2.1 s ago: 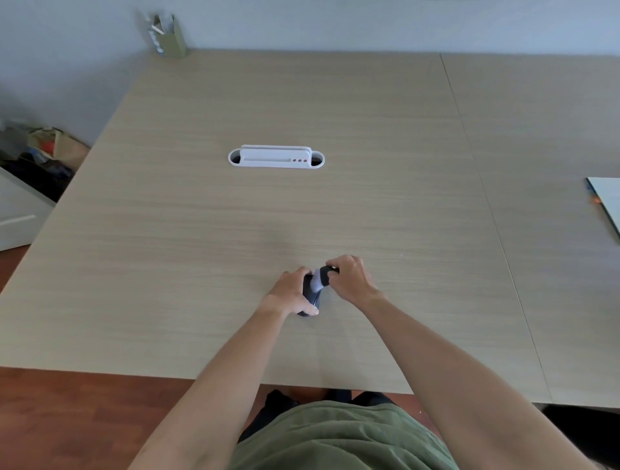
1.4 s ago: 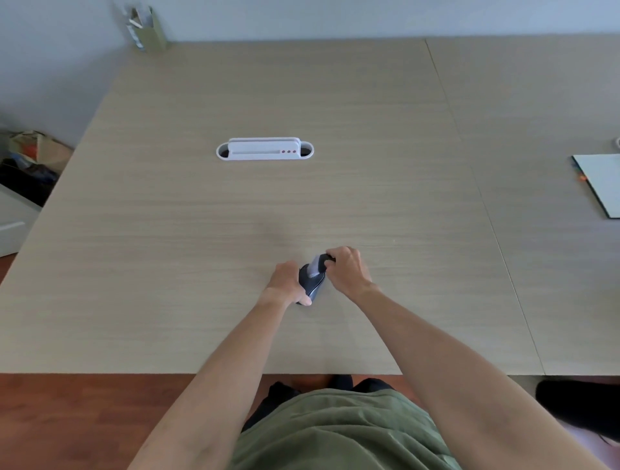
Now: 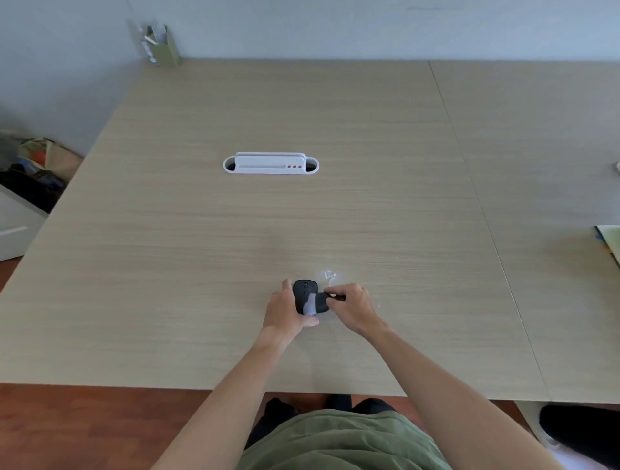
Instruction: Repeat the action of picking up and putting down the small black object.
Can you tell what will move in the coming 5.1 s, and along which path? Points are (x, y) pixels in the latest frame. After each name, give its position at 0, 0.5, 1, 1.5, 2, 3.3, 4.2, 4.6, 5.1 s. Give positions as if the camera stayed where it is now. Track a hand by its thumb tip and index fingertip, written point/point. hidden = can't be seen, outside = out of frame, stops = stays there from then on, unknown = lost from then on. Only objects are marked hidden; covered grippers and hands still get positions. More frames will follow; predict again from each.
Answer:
small black brush with pale bristles: (323, 301) (336, 294) (320, 297) (318, 280) (320, 273) (332, 299) (325, 306) (331, 300) (327, 296)
left hand: (318, 322)/(295, 288) (306, 330)/(305, 277) (317, 316)/(300, 283) (303, 326)/(298, 306) (301, 327)/(289, 284) (308, 327)/(291, 278) (288, 314)/(309, 278) (289, 306)/(305, 282) (292, 306)/(295, 286)
right hand: (335, 301)/(331, 303) (348, 301)/(347, 307) (331, 294)/(320, 292) (330, 277)/(325, 283) (331, 274)/(334, 282) (345, 305)/(338, 304) (337, 308)/(325, 305) (342, 305)/(335, 306) (338, 299)/(331, 296)

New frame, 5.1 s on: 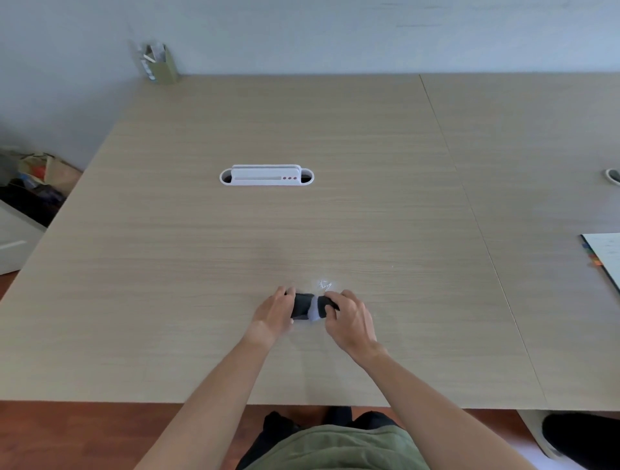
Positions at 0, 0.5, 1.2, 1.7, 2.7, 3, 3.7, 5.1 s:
small black brush with pale bristles: (323, 306) (313, 308) (317, 303) (320, 306) (323, 296) (318, 288) (338, 294) (331, 304)
left hand: (288, 317)/(291, 296) (296, 323)/(290, 300) (314, 322)/(293, 291) (286, 315)/(295, 299) (306, 318)/(299, 295) stops
right hand: (334, 309)/(326, 306) (324, 308)/(316, 304) (328, 300)/(317, 300) (331, 303)/(321, 296) (341, 307)/(338, 309) (332, 298)/(328, 299) (347, 303)/(348, 299) (326, 310)/(335, 324)

